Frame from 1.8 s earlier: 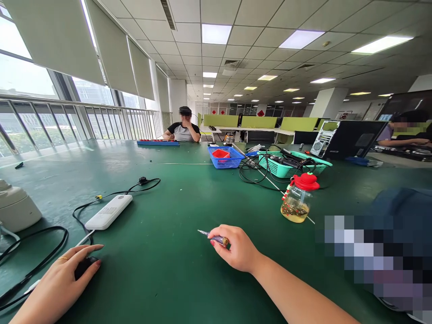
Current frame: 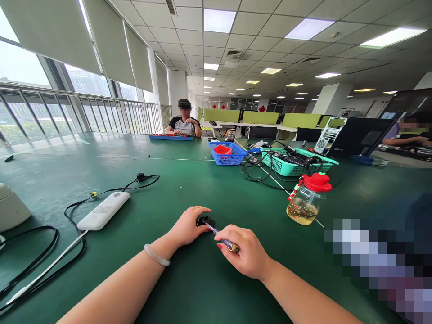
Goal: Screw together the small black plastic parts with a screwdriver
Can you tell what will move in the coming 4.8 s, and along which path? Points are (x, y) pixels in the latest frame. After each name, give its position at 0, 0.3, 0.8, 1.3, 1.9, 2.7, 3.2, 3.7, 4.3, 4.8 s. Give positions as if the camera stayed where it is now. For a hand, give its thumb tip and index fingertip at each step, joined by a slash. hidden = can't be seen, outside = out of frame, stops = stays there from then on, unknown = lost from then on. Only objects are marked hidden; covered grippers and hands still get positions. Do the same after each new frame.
clear-handled screwdriver: (223, 238) (222, 240) (221, 245) (218, 249) (221, 255) (215, 257) (217, 246) (241, 238) (219, 248) (219, 249)
right hand: (221, 243)/(216, 242) (220, 244)/(215, 243) (218, 249)/(215, 250) (216, 254)/(215, 255) (216, 254)/(220, 258) (210, 267)/(212, 258) (214, 251)/(211, 247) (232, 228)/(240, 237) (214, 251)/(214, 253) (214, 250)/(213, 251)

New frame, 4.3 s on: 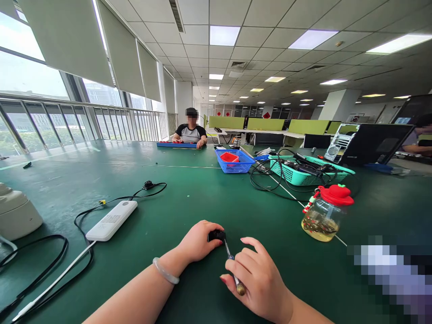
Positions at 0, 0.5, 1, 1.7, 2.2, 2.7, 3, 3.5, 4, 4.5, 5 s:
clear-handled screwdriver: (234, 268) (232, 268) (231, 268) (231, 268) (232, 269) (231, 269) (231, 267) (231, 267) (233, 264) (235, 259) (236, 250)
right hand: (228, 271)/(228, 273) (227, 270)/(226, 271) (227, 269)/(225, 272) (228, 273)/(228, 276) (228, 273)/(228, 278) (228, 272)/(228, 276) (228, 271)/(229, 276) (228, 267)/(230, 274) (229, 265)/(231, 273) (231, 260)/(231, 266) (235, 253)/(232, 256)

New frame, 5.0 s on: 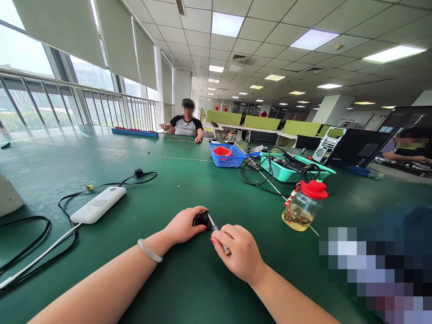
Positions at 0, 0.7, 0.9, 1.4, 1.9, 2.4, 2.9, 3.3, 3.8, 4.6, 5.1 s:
clear-handled screwdriver: (218, 234) (231, 221) (232, 218) (231, 217) (225, 230) (226, 225) (226, 228) (228, 224) (225, 227) (215, 239) (214, 231)
left hand: (205, 227)/(209, 213) (206, 228)/(210, 212) (206, 228)/(210, 212) (206, 228)/(211, 216) (206, 231)/(211, 217) (205, 232)/(212, 218) (206, 232)/(212, 219) (205, 234)/(214, 221) (207, 236)/(213, 220) stops
right hand: (217, 236)/(214, 240) (230, 218)/(225, 222) (233, 214)/(229, 219) (230, 215)/(228, 218) (224, 229)/(220, 234) (222, 222)/(220, 229) (224, 225)/(221, 232) (227, 220)/(230, 221) (227, 228)/(227, 216) (214, 241)/(206, 235) (217, 233)/(211, 228)

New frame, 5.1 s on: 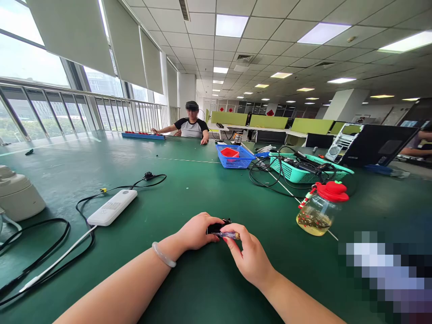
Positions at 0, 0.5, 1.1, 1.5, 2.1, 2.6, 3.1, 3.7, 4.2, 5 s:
clear-handled screwdriver: (226, 235) (239, 226) (239, 224) (243, 223) (247, 222) (245, 219) (237, 224) (239, 222) (236, 223) (236, 224)
black plastic housing: (215, 229) (215, 229) (215, 228) (216, 228) (213, 225) (215, 227) (216, 227) (214, 229) (167, 262) (117, 267)
left hand: (220, 239)/(225, 223) (218, 239)/(222, 225) (217, 237)/(223, 222) (217, 236)/(224, 222) (214, 221)/(222, 211) (206, 223)/(208, 225) (220, 231)/(223, 215) (219, 234)/(221, 228) (169, 262)/(175, 257) (103, 268)/(113, 248)
right hand: (229, 237)/(224, 231) (242, 228)/(241, 222) (240, 224)/(240, 220) (244, 225)/(244, 221) (247, 226)/(248, 220) (247, 219)/(246, 216) (238, 225)/(234, 222) (239, 216)/(240, 219) stops

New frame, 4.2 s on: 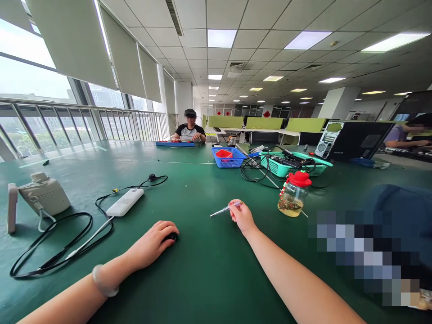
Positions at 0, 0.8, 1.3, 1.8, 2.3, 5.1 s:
black plastic housing: (171, 237) (135, 240) (108, 242) (109, 241) (111, 241) hidden
left hand: (173, 238)/(178, 235) (124, 245)/(129, 233) unknown

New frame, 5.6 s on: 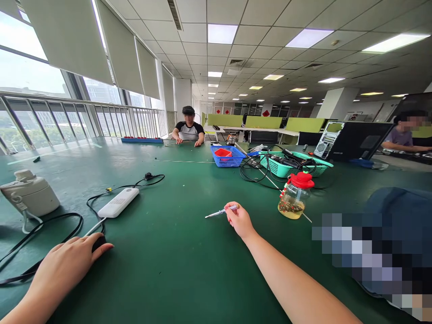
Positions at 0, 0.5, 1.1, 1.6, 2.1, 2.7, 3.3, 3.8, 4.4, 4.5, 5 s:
clear-handled screwdriver: (222, 212) (221, 212) (224, 206) (227, 211) (218, 222) (217, 230) (216, 234) stops
black plastic housing: (99, 243) (98, 244) (209, 211) stops
left hand: (107, 243)/(99, 238) (108, 240)/(104, 235) (212, 217)/(210, 209) (208, 219)/(210, 208) stops
right hand: (224, 207)/(225, 210) (224, 207)/(225, 210) (224, 209)/(223, 209) (224, 211)/(225, 216) (215, 222)/(217, 230) (212, 228)/(215, 237) (210, 233)/(215, 239) stops

